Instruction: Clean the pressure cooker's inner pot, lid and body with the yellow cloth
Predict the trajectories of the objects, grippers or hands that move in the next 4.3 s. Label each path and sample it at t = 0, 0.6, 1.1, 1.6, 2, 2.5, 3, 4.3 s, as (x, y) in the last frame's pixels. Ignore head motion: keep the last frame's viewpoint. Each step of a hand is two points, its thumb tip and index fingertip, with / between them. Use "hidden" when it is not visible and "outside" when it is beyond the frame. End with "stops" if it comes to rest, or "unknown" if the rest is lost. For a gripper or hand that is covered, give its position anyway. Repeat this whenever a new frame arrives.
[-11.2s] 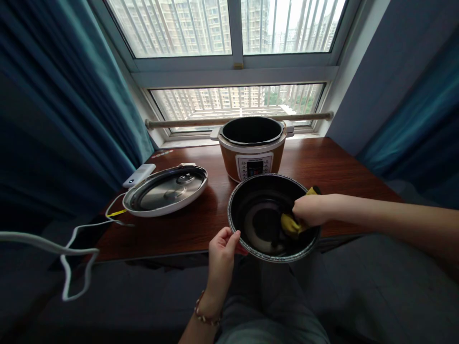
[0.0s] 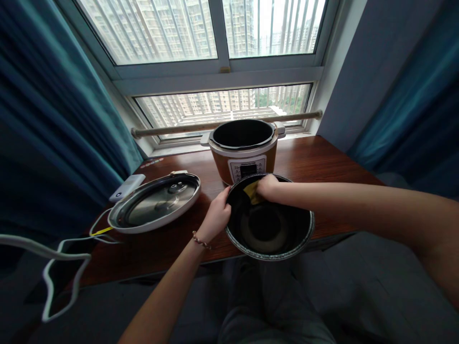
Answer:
yellow cloth with black trim: (252, 192) (258, 182) (244, 220) (250, 230) (289, 231) (267, 239) (308, 223) (294, 187)
left hand: (228, 204)/(234, 186) (259, 195)/(260, 198) (244, 202)/(239, 209) (254, 224)/(240, 225) (285, 244)/(269, 251) (236, 215)/(238, 197) (231, 215)/(229, 197) (232, 214)/(231, 195)
right hand: (257, 193)/(257, 196) (268, 191)/(267, 191) (286, 207)/(284, 211) (287, 203)/(284, 208) (286, 201)/(283, 206) (270, 257)/(264, 246) (323, 223)/(316, 224) (294, 183)/(291, 177)

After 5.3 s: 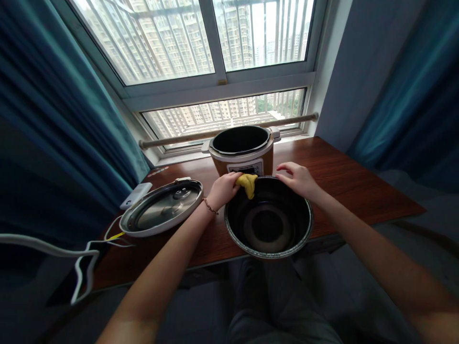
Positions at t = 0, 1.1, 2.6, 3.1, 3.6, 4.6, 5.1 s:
inner pot, gold outside and black inside: (269, 216) (267, 216) (268, 216) (280, 206) (274, 210) (276, 212) (271, 215)
yellow cloth with black trim: (247, 183) (234, 180) (173, 281) (176, 281) (224, 264) (261, 186) (254, 179)
left hand: (239, 185)/(245, 175) (238, 190)/(236, 185) (189, 284)/(184, 276) (191, 286)/(185, 272) (224, 265)/(208, 244) (254, 200)/(265, 180) (247, 187)/(257, 175)
right hand: (277, 176)/(275, 171) (297, 192)/(289, 183) (261, 263)/(258, 259) (299, 204)/(297, 209) (297, 222)/(296, 230) (299, 227)/(300, 241) (294, 237)/(296, 251)

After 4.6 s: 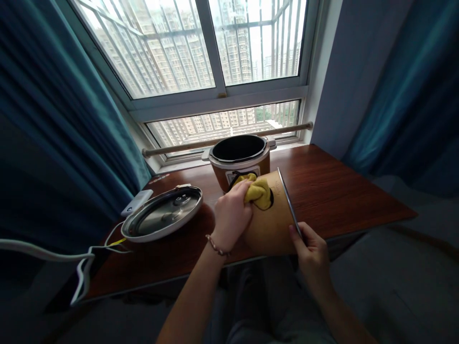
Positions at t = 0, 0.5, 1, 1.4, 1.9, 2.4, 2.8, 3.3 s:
inner pot, gold outside and black inside: (270, 215) (265, 218) (264, 221) (255, 220) (265, 222) (267, 228) (262, 226) (249, 228)
yellow cloth with black trim: (256, 191) (250, 184) (243, 179) (251, 178) (256, 185) (259, 187) (252, 196) (256, 197)
left hand: (250, 205)/(259, 185) (243, 192)/(252, 181) (238, 188)/(244, 182) (246, 188)/(245, 178) (261, 230)/(259, 187) (237, 223)/(238, 195) (229, 234)/(232, 208) (254, 264)/(252, 246)
right hand: (290, 229)/(292, 242) (286, 239)/(288, 252) (290, 251)/(287, 255) (275, 260)/(271, 260) (260, 278)/(255, 262) (259, 187)/(253, 183) (252, 208)/(241, 201) (252, 194)/(248, 190)

